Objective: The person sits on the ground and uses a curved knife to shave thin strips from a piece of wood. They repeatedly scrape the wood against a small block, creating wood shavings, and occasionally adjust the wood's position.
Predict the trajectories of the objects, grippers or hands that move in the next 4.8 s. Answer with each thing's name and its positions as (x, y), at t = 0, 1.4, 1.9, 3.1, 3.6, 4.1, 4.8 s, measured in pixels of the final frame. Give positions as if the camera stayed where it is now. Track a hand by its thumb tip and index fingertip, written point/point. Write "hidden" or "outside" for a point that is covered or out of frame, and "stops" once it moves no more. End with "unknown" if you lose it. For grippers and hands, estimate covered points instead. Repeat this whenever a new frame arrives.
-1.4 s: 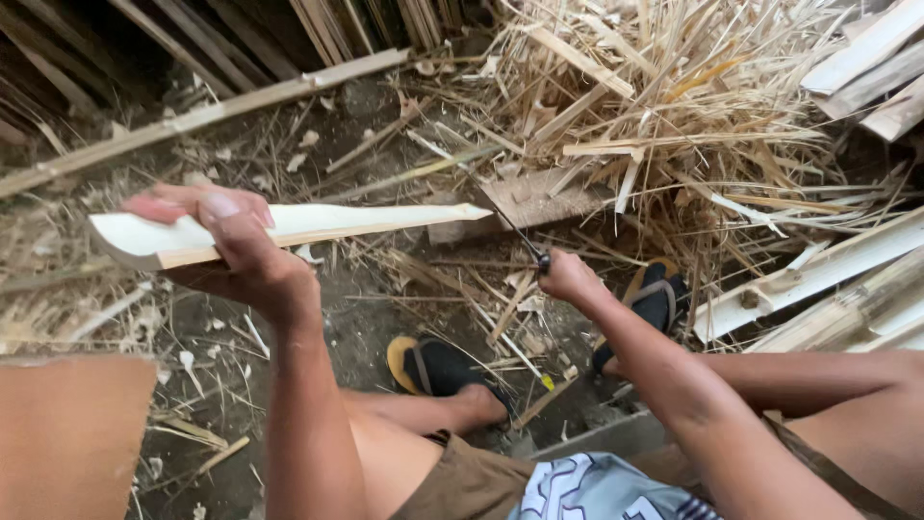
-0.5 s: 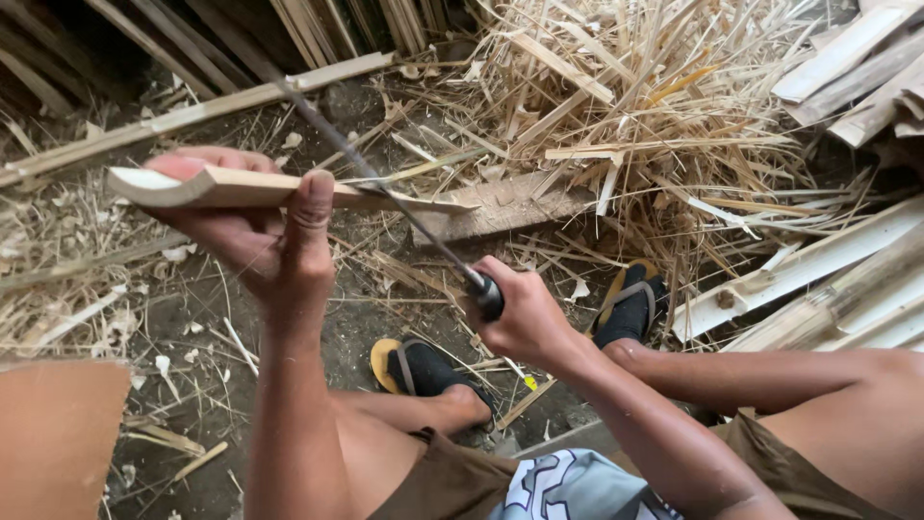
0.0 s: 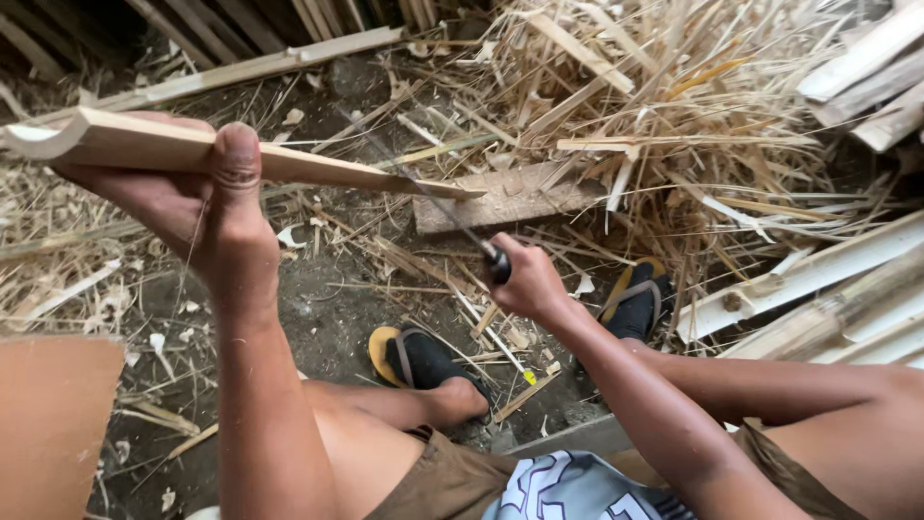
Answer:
split bamboo slat: (260, 162) (240, 152) (244, 175) (246, 159) (223, 169) (214, 155) (268, 219)
long knife with black and blue handle: (440, 207) (513, 234) (562, 93) (506, 118) (483, 169) (499, 198) (514, 212)
left hand: (225, 142)/(40, 152) (263, 127)/(277, 118) (229, 148)/(244, 140) (267, 129)/(261, 113) (254, 131)/(258, 123) (270, 132)/(257, 118) (155, 240)/(157, 229)
right hand: (493, 272)/(495, 263) (522, 285)/(533, 270) (513, 166)/(531, 155) (494, 167)/(505, 162) (494, 226)/(503, 223) (506, 248)/(513, 248) (510, 256)/(512, 260)

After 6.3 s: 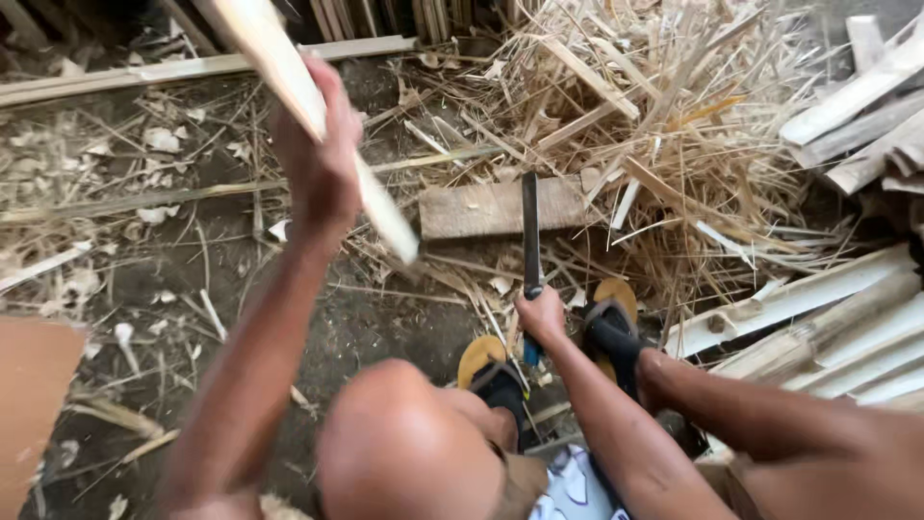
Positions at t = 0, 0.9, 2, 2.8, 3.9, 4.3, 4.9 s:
split bamboo slat: (321, 123) (329, 206) (298, 197) (336, 251) (307, 218) (300, 200) (300, 164)
long knife with black and blue handle: (531, 257) (413, 236) (505, 209) (447, 236) (457, 242) (382, 230) (507, 255)
left hand: (341, 106)/(342, 88) (289, 172)/(240, 167) (266, 221)/(258, 213) (292, 275)/(214, 238) (251, 226)/(190, 183) (253, 215)/(188, 172) (136, 131)/(171, 84)
right hand: (520, 298)/(524, 305) (469, 326)/(477, 299) (508, 261)/(512, 266) (469, 291)/(474, 281) (487, 293)/(490, 283) (459, 322)/(461, 296) (516, 314)/(522, 304)

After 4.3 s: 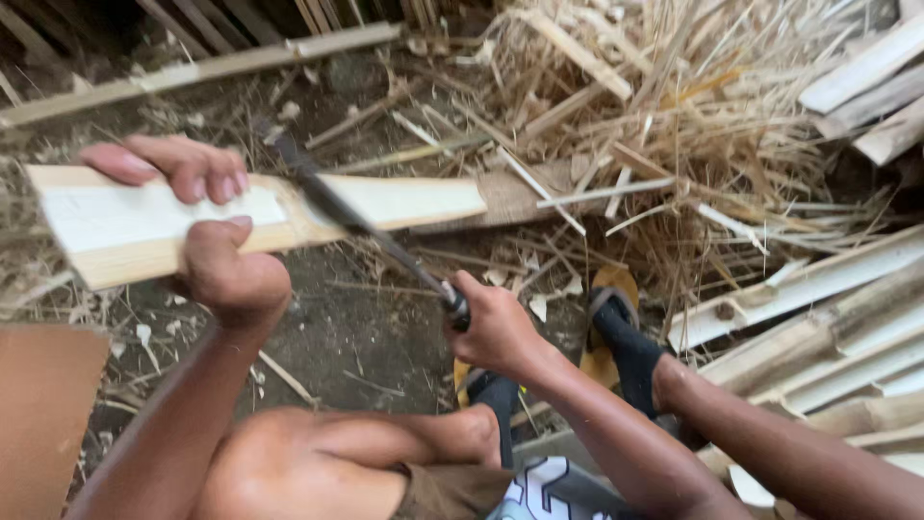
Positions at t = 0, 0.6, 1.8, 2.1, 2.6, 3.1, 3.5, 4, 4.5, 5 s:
split bamboo slat: (274, 214) (267, 179) (267, 228) (298, 243) (274, 221) (262, 196) (246, 200) (247, 210) (278, 212) (287, 190)
long knife with black and blue handle: (378, 235) (512, 252) (500, 235) (409, 232) (451, 243) (416, 224) (474, 235) (494, 237) (484, 234) (509, 229)
left hand: (230, 231)/(163, 195) (103, 162)/(137, 115) (139, 191)/(191, 209) (226, 235)/(261, 232) (127, 208)/(186, 221) (101, 162)/(154, 174) (79, 139)/(127, 157) (82, 163)/(131, 183) (155, 182)/(207, 207) (190, 140)/(229, 158)
right hand: (460, 322)/(460, 297) (524, 311)/(531, 301) (518, 302)/(524, 297) (497, 346)/(505, 332) (499, 303)/(499, 287) (472, 303)/(480, 291) (504, 290)/(504, 274) (518, 290)/(518, 287) (518, 308)/(523, 295) (541, 298)/(545, 289)

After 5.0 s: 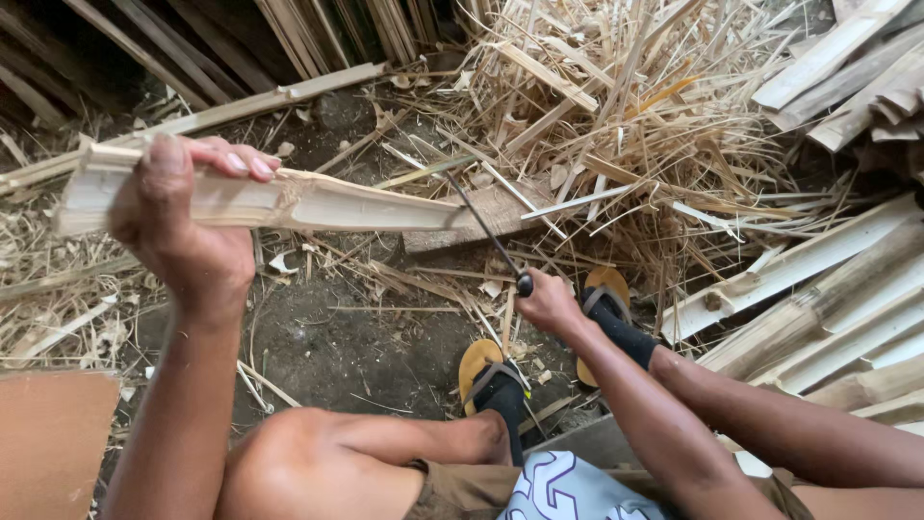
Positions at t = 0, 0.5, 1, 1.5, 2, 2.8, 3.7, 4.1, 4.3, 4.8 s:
split bamboo slat: (267, 199) (269, 183) (291, 139) (312, 132) (300, 145) (306, 132) (295, 109) (270, 127) (269, 149) (260, 199)
long knife with black and blue handle: (491, 235) (520, 262) (521, 250) (417, 204) (460, 214) (431, 192) (513, 234) (654, 156) (618, 122) (479, 228)
left hand: (176, 157)/(213, 173) (120, 112)/(163, 123) (223, 64)/(193, 52) (319, 123)/(265, 87) (305, 142)/(253, 119) (322, 128)/(165, 83) (251, 68)/(176, 41) (301, 117)/(287, 87) (303, 135)/(305, 118) (307, 174)/(305, 172)
right hand: (525, 300)/(529, 291) (539, 316)/(542, 303) (528, 289)/(537, 293) (474, 288)/(481, 304) (482, 269)/(493, 290) (477, 280)/(481, 291) (532, 276)/(537, 292) (670, 189)/(690, 210) (635, 171)/(649, 199) (490, 281)/(500, 266)

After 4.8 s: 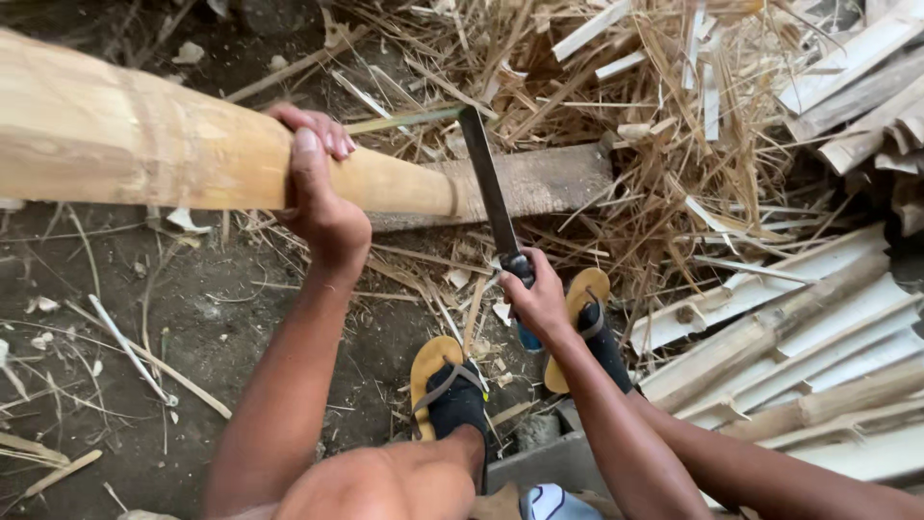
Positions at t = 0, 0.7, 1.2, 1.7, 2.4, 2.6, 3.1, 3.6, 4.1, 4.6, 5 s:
split bamboo slat: (231, 159) (227, 190) (216, 188) (213, 191) (207, 198) (219, 200) (224, 210) (226, 208) (241, 185) (679, 49) (829, 271)
long knife with black and blue handle: (495, 209) (546, 129) (476, 147) (465, 180) (479, 171) (628, 109) (474, 141) (490, 141) (472, 124) (462, 128) (462, 128)
left hand: (311, 128)/(307, 123) (336, 160)/(322, 152) (338, 160)/(328, 154) (359, 161)/(337, 147) (344, 166)/(334, 159) (338, 167)/(328, 161) (324, 177)/(310, 165) (304, 176)/(295, 161) (237, 151)/(264, 131) (701, 135)/(690, 129) (739, 341)/(736, 314)
right hand: (502, 277)/(513, 258) (513, 201)/(531, 197) (486, 224)/(490, 228) (479, 246)/(482, 239) (487, 236)/(492, 240) (552, 178)/(557, 190) (488, 231)/(494, 227) (485, 227)/(493, 225) (497, 232)/(509, 145) (722, 304)/(783, 243) (692, 393)/(736, 378)

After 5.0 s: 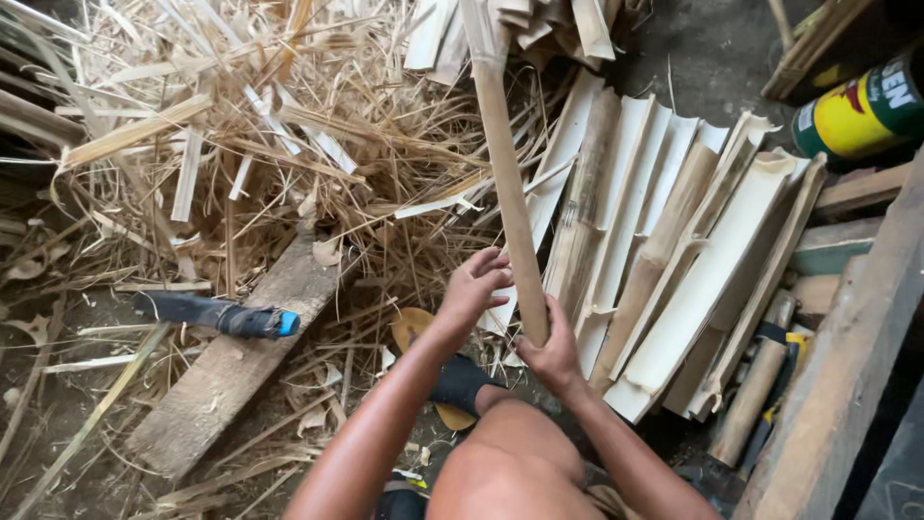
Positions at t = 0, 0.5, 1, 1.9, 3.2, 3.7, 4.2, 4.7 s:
split bamboo slat: (505, 170) (480, 221) (474, 214) (505, 219) (551, 177) (580, 211) (582, 176) (551, 71)
left hand: (503, 273)/(496, 249) (498, 279)/(504, 265) (487, 262)/(489, 255) (514, 279)/(513, 269) (562, 246)/(543, 208) (581, 313)/(571, 271) (557, 260)/(542, 225) (541, 228)/(526, 198)
right hand: (516, 338)/(541, 291) (525, 383)/(521, 341) (521, 362)/(517, 323) (522, 387)/(520, 350) (551, 294)/(547, 299) (548, 369)/(542, 367) (556, 307)/(550, 294) (559, 135)/(586, 121)

